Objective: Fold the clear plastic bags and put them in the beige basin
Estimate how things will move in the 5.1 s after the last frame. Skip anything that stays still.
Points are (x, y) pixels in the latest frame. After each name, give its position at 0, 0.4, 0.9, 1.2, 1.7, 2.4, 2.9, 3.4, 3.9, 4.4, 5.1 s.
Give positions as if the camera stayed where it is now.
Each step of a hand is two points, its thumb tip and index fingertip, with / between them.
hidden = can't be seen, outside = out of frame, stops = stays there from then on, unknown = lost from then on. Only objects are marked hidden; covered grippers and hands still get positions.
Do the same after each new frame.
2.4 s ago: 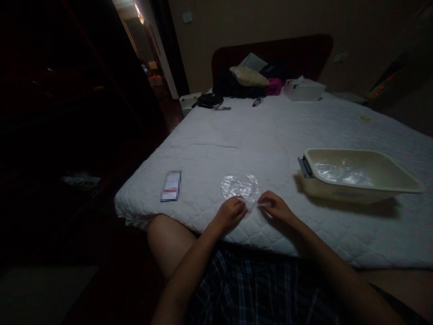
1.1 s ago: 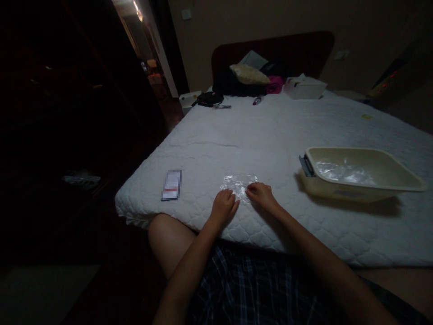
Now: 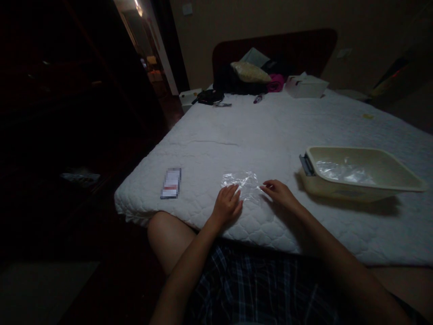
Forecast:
clear plastic bag: (242, 189) (242, 188) (242, 187) (241, 187) (240, 187) (239, 187) (239, 187) (238, 187) (239, 187) (239, 186) (240, 197)
left hand: (240, 201)/(241, 192) (248, 210)/(250, 199) (248, 209)/(249, 199) (247, 209)/(247, 197) (248, 210)/(246, 197) (248, 210)/(244, 197) (248, 210)/(247, 198) (248, 211)/(249, 200) (248, 210)/(248, 195) (243, 207)/(247, 194) (218, 194)/(221, 195)
right hand: (261, 186)/(261, 185) (261, 193)/(261, 191) (259, 187)/(257, 186) (252, 183)/(249, 179) (249, 181)/(248, 178) (262, 195)/(254, 187) (256, 191)/(254, 185) (248, 190)/(250, 180) (252, 189)/(248, 183) (249, 212)/(245, 197) (260, 198)/(257, 196)

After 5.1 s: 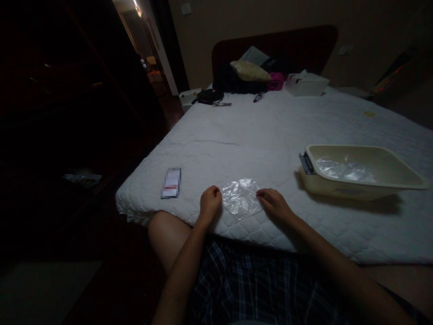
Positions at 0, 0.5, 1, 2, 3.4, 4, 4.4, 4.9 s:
left hand: (218, 194)/(221, 194) (225, 202)/(223, 201) (228, 204)/(224, 197) (232, 194)/(229, 192) (226, 195)/(229, 196) (226, 198)/(230, 199) (227, 198)/(229, 198) (223, 195)/(228, 187)
right hand: (260, 198)/(257, 195) (260, 189)/(259, 187) (256, 188)/(258, 186) (260, 189)/(260, 187) (265, 194)/(264, 193) (262, 192)/(260, 190) (246, 213)/(246, 194) (246, 218)/(247, 197)

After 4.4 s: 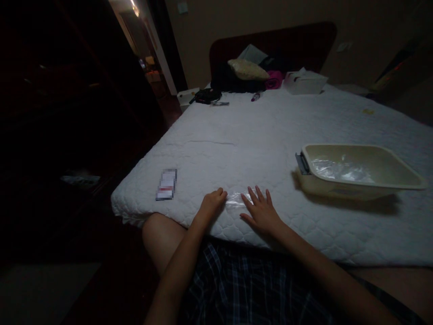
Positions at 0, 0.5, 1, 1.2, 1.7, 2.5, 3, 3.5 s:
clear plastic bag: (240, 200) (238, 199) (242, 201) (240, 202) (241, 202) (244, 202) (238, 207) (245, 211)
left hand: (223, 199)/(225, 199) (218, 196)/(222, 188) (231, 208)/(236, 203) (230, 207)/(233, 202) (226, 200)/(228, 199) (225, 201)/(228, 199) (226, 203)/(227, 205) (236, 209)/(241, 206)
right hand: (241, 214)/(241, 195) (241, 220)/(243, 198) (248, 215)/(249, 198) (248, 216)/(249, 199) (250, 214)/(250, 196) (254, 217)/(242, 209) (250, 213)/(242, 209) (259, 212)/(250, 210)

